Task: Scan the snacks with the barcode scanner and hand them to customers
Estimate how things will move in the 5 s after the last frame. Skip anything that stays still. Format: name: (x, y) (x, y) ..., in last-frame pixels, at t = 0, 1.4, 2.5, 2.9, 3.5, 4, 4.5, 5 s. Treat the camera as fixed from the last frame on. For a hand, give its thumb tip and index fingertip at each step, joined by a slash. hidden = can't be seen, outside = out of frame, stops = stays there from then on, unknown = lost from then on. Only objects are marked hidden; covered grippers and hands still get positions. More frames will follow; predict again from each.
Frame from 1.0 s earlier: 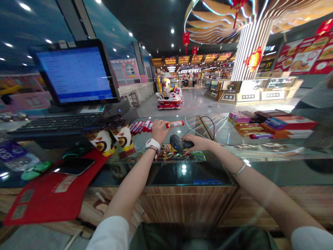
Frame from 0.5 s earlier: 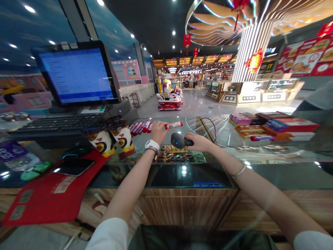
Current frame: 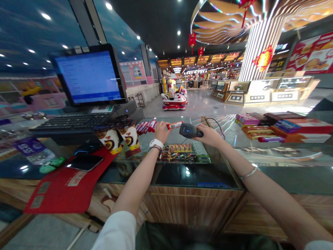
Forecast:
dark gray handheld barcode scanner: (192, 132) (188, 139) (187, 141) stops
red and white candy stick pack: (174, 126) (176, 125) (201, 125) (229, 132) (271, 140) (278, 140) stops
left hand: (171, 128)/(170, 125) (171, 128)/(171, 125) (193, 129)/(194, 124) (220, 135)/(221, 130) (262, 143)/(268, 136) (270, 145)/(271, 138) (267, 145)/(266, 138) (266, 147)/(267, 138)
right hand: (192, 138)/(194, 134) (192, 145)/(190, 138) (212, 134)/(208, 124) (238, 144)/(233, 132) (274, 146)/(270, 136) (281, 147)/(275, 140) (277, 147)/(275, 139) (277, 147)/(276, 138)

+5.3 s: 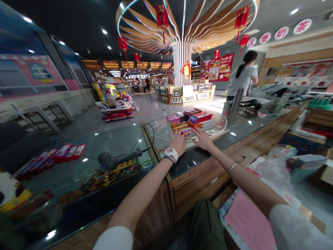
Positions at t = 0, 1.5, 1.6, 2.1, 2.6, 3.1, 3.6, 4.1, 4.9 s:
red and white candy stick pack: (78, 151) (78, 151) (78, 151) (82, 160) (93, 161) (101, 157) (107, 146) (113, 146) (112, 144)
left hand: (185, 144)/(185, 134) (87, 162)/(84, 154) (87, 162)/(83, 153) (85, 165)/(82, 160) (87, 166)/(88, 164) (92, 162)/(95, 162) (95, 154)/(98, 149) (100, 154)/(103, 148) (98, 154)/(99, 150)
right hand: (193, 140)/(191, 131) (106, 154)/(94, 148) (105, 154)/(91, 148) (100, 161)/(85, 157) (101, 161)/(86, 158) (104, 156)/(100, 156) (108, 148)/(99, 146) (113, 151)/(105, 146) (119, 153)/(114, 145)

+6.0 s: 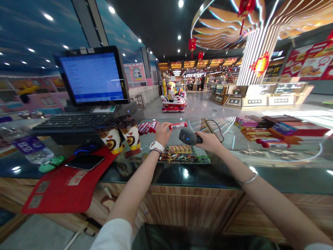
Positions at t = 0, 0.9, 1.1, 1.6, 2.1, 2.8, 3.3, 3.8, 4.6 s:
red and white candy stick pack: (178, 126) (176, 127) (176, 127) (177, 127) (183, 126) (234, 130) (278, 136) (285, 146) (278, 147)
left hand: (171, 128)/(173, 125) (170, 130)/(171, 127) (170, 130)/(171, 127) (171, 129)/(172, 127) (176, 128)/(178, 124) (224, 133)/(226, 127) (261, 142)/(266, 137) (273, 146)/(278, 142) (269, 150)/(272, 143)
right hand: (195, 144)/(193, 137) (196, 142)/(196, 139) (196, 142)/(196, 138) (192, 148)/(189, 141) (193, 143)/(192, 136) (243, 143)/(240, 135) (282, 148)/(276, 139) (288, 150)/(284, 145) (283, 152)/(280, 141)

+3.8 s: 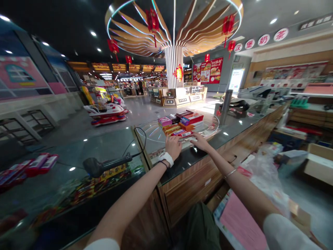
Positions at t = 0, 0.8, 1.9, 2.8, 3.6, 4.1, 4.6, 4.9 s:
purple and white candy stick pack: (49, 163) (49, 163) (49, 163) (49, 163) (49, 163) (49, 163) (48, 172) (47, 170)
left hand: (180, 142)/(183, 137) (179, 146)/(181, 139) (169, 148)/(170, 138) (77, 181)/(75, 169) (44, 189)/(36, 176) (46, 181)/(41, 171) (43, 180)/(42, 176) (40, 177)/(42, 172)
right hand: (191, 140)/(188, 137) (190, 143)/(187, 135) (184, 144)/(180, 135) (87, 178)/(68, 169) (65, 175)/(47, 166) (58, 172)/(38, 166) (64, 170)/(46, 165) (57, 169)/(48, 164)

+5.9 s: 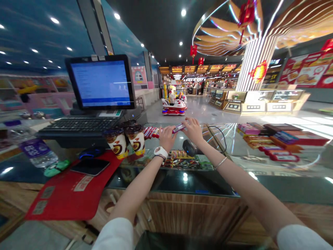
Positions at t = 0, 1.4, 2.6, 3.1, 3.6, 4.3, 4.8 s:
dark gray handheld barcode scanner: (194, 149) (194, 149) (194, 147) (202, 135) (200, 137) (199, 139) (196, 147)
purple and white candy stick pack: (178, 128) (195, 132) (188, 129) (182, 130) (181, 131) (182, 129) (188, 129)
left hand: (176, 132)/(175, 127) (188, 134)/(190, 131) (182, 132)/(182, 128) (178, 133)/(179, 130) (176, 134)/(176, 131) (177, 132)/(177, 129) (182, 133)/(183, 129)
right hand: (182, 128)/(181, 124) (202, 133)/(200, 127) (195, 154)/(195, 147) (201, 141)/(201, 137) (199, 143)/(200, 140) (201, 146)/(199, 138) (198, 155)/(195, 145)

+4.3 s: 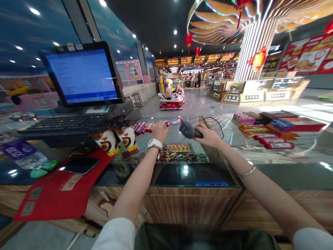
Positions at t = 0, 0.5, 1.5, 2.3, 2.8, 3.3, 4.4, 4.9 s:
dark gray handheld barcode scanner: (191, 132) (189, 140) (195, 138) stops
purple and white candy stick pack: (174, 122) (181, 122) (222, 123) (281, 125) (280, 125) (278, 128) (280, 134) (280, 134)
left hand: (169, 126)/(169, 123) (174, 126)/(175, 122) (206, 127)/(206, 123) (259, 135)/(260, 129) (261, 135)/(260, 130) (259, 135)/(260, 132) (247, 141)/(252, 130) (199, 137)/(198, 126)
right hand: (193, 139)/(192, 131) (192, 148)/(188, 139) (224, 139)/(220, 127) (274, 141)/(270, 129) (273, 139)/(270, 130) (272, 138)/(270, 132) (261, 139)/(257, 128) (211, 140)/(206, 126)

